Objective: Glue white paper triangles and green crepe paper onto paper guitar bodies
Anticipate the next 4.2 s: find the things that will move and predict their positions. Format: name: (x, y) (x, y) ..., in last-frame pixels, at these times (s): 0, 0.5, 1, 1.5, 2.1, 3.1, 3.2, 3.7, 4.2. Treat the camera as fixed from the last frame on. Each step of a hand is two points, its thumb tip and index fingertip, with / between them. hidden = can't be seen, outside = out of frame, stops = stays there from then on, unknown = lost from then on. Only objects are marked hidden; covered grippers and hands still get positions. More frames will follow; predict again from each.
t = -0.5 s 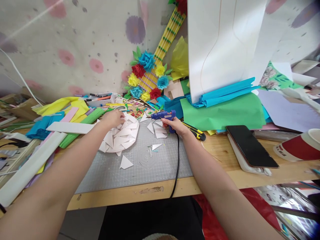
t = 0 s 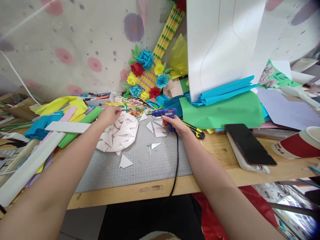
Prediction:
blue hot glue gun: (166, 113) (169, 111) (171, 109) (171, 109) (167, 119) (167, 118) (167, 118) (168, 118) (171, 115)
white paper triangle: (150, 127) (150, 127) (151, 126) (150, 122) (146, 126) (148, 129) (148, 129) (146, 128) (130, 115)
left hand: (120, 114)/(122, 114) (126, 119)/(128, 117) (154, 132)/(153, 123) (150, 126)/(150, 119) (145, 123)/(146, 122) (147, 125)/(149, 126) (147, 124)/(148, 125) (145, 124)/(148, 123) (132, 113)/(132, 112)
right hand: (162, 117)/(164, 122) (166, 112)/(166, 118) (168, 109)/(168, 116) (167, 111)/(167, 117) (165, 125)/(169, 128) (165, 123)/(171, 125) (165, 124)/(171, 126) (166, 124)/(172, 126) (169, 118)/(168, 124)

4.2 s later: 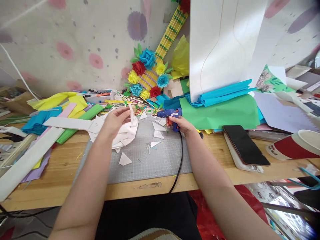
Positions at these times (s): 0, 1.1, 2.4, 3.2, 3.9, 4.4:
white paper triangle: (131, 113) (126, 118) hidden hidden hidden hidden
white paper triangle: (158, 135) (158, 135) (141, 119) (145, 120) (145, 121) (112, 103)
left hand: (133, 111)/(133, 110) (129, 115)/(129, 113) (139, 120)/(141, 117) (142, 121)/(144, 120) (141, 120)/(143, 120) (115, 109)/(113, 104)

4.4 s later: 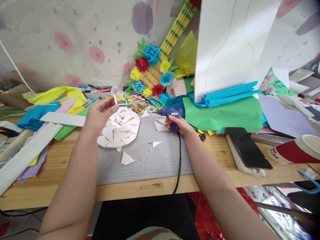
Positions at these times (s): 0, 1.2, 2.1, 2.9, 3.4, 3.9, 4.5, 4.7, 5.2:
blue hot glue gun: (171, 113) (170, 114) (169, 114) (172, 115) (164, 121) (163, 123) (162, 122) (162, 121) (161, 124)
white paper triangle: (115, 100) (113, 120) (114, 120) hidden hidden hidden hidden hidden hidden
wide white paper triangle: (127, 159) (127, 159) (127, 159) (128, 160) (133, 125) (135, 127) (138, 129) stops
left hand: (118, 106)/(116, 101) (117, 126)/(119, 118) (114, 124)/(118, 119) (125, 164)/(129, 159) (130, 121)/(134, 124) (134, 123)/(138, 127) (137, 124)/(140, 127) stops
right hand: (168, 116)/(167, 121) (167, 117)/(167, 122) (166, 117)/(166, 122) (168, 118)/(168, 122) (160, 126)/(160, 129) (158, 129)/(161, 133) (157, 127)/(164, 132) (158, 126)/(164, 132) (156, 130)/(161, 131)

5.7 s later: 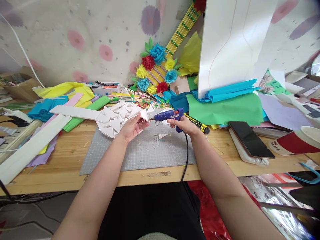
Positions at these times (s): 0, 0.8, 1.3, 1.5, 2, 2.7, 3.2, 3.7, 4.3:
blue hot glue gun: (170, 115) (171, 112) (176, 108) (177, 109) (175, 108) (175, 109) (174, 109) (174, 109) (181, 109)
wide white paper triangle: (145, 115) (148, 118) (129, 108) (112, 95) (116, 110) (115, 112) (113, 110) hidden hidden
left hand: (141, 112)/(144, 115) (145, 115)/(149, 118) (122, 103)/(132, 106) (109, 95)/(113, 96) (118, 111)/(117, 111) (116, 112)/(116, 110) (110, 109)/(114, 107) (112, 110)/(115, 106) (162, 133)/(163, 133)
right hand: (167, 120)/(171, 124) (167, 116)/(171, 121) (172, 111)/(171, 117) (172, 110)/(171, 116) (171, 111)/(170, 117) (170, 111)/(170, 117) (170, 111)/(169, 117) (170, 110)/(171, 116) (175, 106)/(176, 113)

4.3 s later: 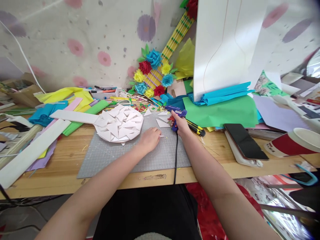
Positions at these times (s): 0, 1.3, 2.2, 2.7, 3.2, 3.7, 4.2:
blue hot glue gun: (177, 112) (168, 111) (171, 119) (172, 117) (176, 111) stops
small white paper triangle: (162, 136) (156, 125) (151, 126) (152, 126) (125, 106) (116, 118) (114, 117)
left hand: (158, 136)/(160, 136) (157, 128)/(157, 126) (151, 122)/(151, 124) (151, 123)/(153, 126) (127, 107)/(125, 108) (118, 118)/(117, 116) (116, 115)/(116, 115)
right hand: (171, 109)/(172, 117) (159, 118)/(161, 118) (169, 124)/(174, 128) (171, 121)/(175, 127) (173, 113)/(174, 120) stops

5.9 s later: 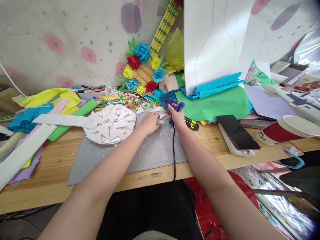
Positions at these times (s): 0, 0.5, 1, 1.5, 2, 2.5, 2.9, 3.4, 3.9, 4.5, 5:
blue hot glue gun: (173, 104) (174, 102) (167, 110) (165, 110) (166, 110) (168, 113) (168, 113) (166, 112) (170, 106) (166, 106) (167, 105)
long white paper triangle: (159, 121) (155, 117) (147, 119) (147, 120) (146, 118) (145, 117) (145, 118) (146, 119) (144, 116) (112, 122) (113, 121)
left hand: (160, 125)/(159, 119) (158, 119)/(157, 117) (143, 116)/(148, 118) (142, 116)/(148, 118) (141, 116)/(147, 116) (139, 116)/(146, 115) (139, 116)/(146, 115) (141, 116)/(147, 116) (139, 114)/(145, 114) (116, 127)/(115, 120) (116, 125)/(114, 118)
right hand: (168, 104)/(168, 109) (169, 101)/(169, 108) (166, 114)/(169, 121) (163, 114)/(169, 121) (164, 114)/(170, 119) (166, 119)/(169, 124) (166, 118)/(172, 122) (164, 117)/(171, 121) (167, 109)/(166, 115) (163, 109)/(163, 115) (163, 108)/(164, 115)

